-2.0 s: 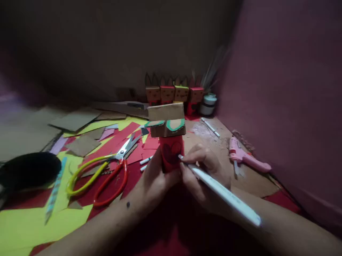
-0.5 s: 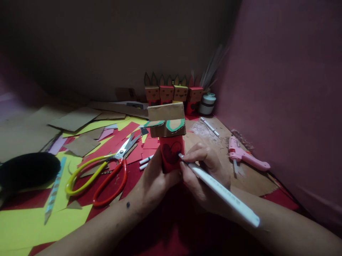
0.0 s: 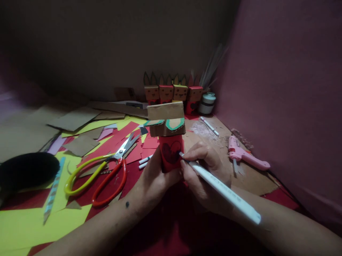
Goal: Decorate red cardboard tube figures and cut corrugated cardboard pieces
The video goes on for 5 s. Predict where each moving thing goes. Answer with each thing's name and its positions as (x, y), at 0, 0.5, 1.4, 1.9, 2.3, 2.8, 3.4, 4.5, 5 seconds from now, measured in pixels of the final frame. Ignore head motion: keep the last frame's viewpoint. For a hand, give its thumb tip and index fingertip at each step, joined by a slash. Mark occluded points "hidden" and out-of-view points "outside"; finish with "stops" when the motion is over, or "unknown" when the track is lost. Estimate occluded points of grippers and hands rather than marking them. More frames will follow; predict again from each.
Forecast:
white marker with blue band: (221, 188) (221, 188) (216, 191) (216, 192) (218, 195) (218, 195) (216, 195) (213, 195) (222, 194)
right hand: (184, 165)/(184, 163) (182, 164)/(184, 162) (180, 169)/(181, 167) (181, 168)/(182, 168) (182, 168)/(182, 168) (180, 171)/(182, 170) (181, 176)/(180, 173) (179, 175)/(179, 172) (189, 171)/(184, 169)

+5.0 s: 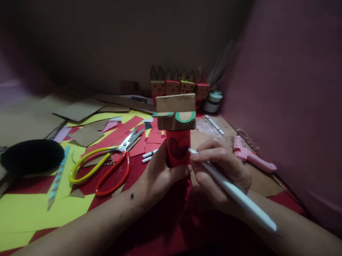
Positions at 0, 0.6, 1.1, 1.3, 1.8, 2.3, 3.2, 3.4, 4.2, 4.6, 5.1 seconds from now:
white marker with blue band: (233, 191) (232, 189) (230, 189) (232, 186) (231, 186) (230, 187) (233, 184) (234, 187) (232, 183) (234, 182) (235, 182)
right hand: (196, 167)/(192, 163) (190, 166)/(191, 161) (189, 165)/(191, 162) (191, 162)/(192, 160) (191, 163)/(192, 159) (189, 165)/(190, 161) (193, 160)/(194, 156) (192, 163)/(192, 161) (193, 160)/(194, 154) stops

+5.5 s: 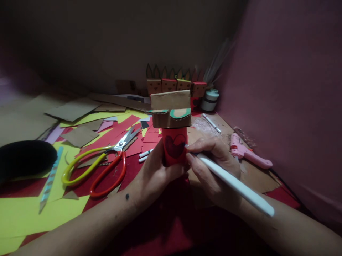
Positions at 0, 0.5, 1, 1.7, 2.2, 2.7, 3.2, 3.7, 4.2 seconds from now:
white marker with blue band: (230, 180) (230, 179) (231, 178) (230, 177) (230, 179) (231, 180) (231, 178) (233, 178) (233, 173)
right hand: (189, 158)/(191, 153) (190, 156)/(192, 151) (190, 155)/(192, 151) (189, 155)/(192, 149) (190, 156)/(190, 154) (189, 157)/(191, 155) (188, 157)/(189, 154) (189, 156)/(191, 153) (193, 152)/(197, 145)

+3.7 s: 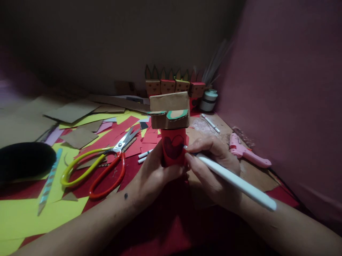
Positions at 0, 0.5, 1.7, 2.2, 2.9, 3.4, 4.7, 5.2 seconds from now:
red tube figure with cardboard head and green-edged ears: (172, 129) (169, 127) (169, 128) (165, 121) (181, 119) (179, 122) stops
white marker with blue band: (230, 178) (231, 172) (224, 146) (219, 135) (244, 141) (237, 144) (236, 156) (238, 156)
left hand: (191, 163)/(188, 152) (191, 163)/(188, 154) (188, 161)/(188, 152) (186, 147)/(185, 146) (200, 143)/(194, 138) (196, 145)/(190, 139) (199, 147)/(190, 136) (198, 147)/(188, 138)
right hand: (187, 156)/(189, 154) (191, 153)/(195, 145) (192, 142)/(193, 140) (189, 137)/(191, 131) (203, 135)/(208, 129) (199, 136)/(204, 132) (196, 143)/(199, 138) (197, 143)/(201, 137)

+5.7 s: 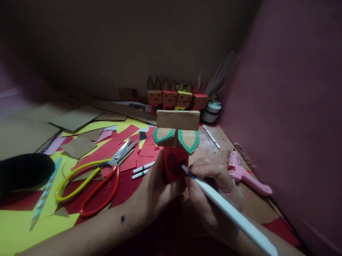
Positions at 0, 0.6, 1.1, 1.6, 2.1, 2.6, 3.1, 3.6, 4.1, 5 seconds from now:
white marker with blue band: (230, 210) (231, 210) (225, 212) (225, 211) (221, 210) stops
right hand: (192, 177)/(194, 176) (190, 179)/(193, 180) (188, 187)/(185, 186) (191, 185)/(193, 179) (188, 185)/(190, 181) (189, 186)/(191, 180) (187, 183)/(188, 183) (188, 182)/(189, 183) (188, 181)/(189, 183) (190, 180)/(192, 182)

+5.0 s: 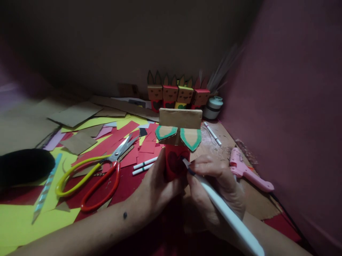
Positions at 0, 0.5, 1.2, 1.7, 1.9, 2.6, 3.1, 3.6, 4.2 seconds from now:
right hand: (191, 176)/(193, 177) (191, 177)/(192, 179) (191, 174)/(192, 177) (192, 174)/(194, 177) (192, 176)/(192, 178) (189, 182)/(188, 178) (190, 180)/(190, 178) (190, 179)/(189, 179) (189, 182)/(188, 182)

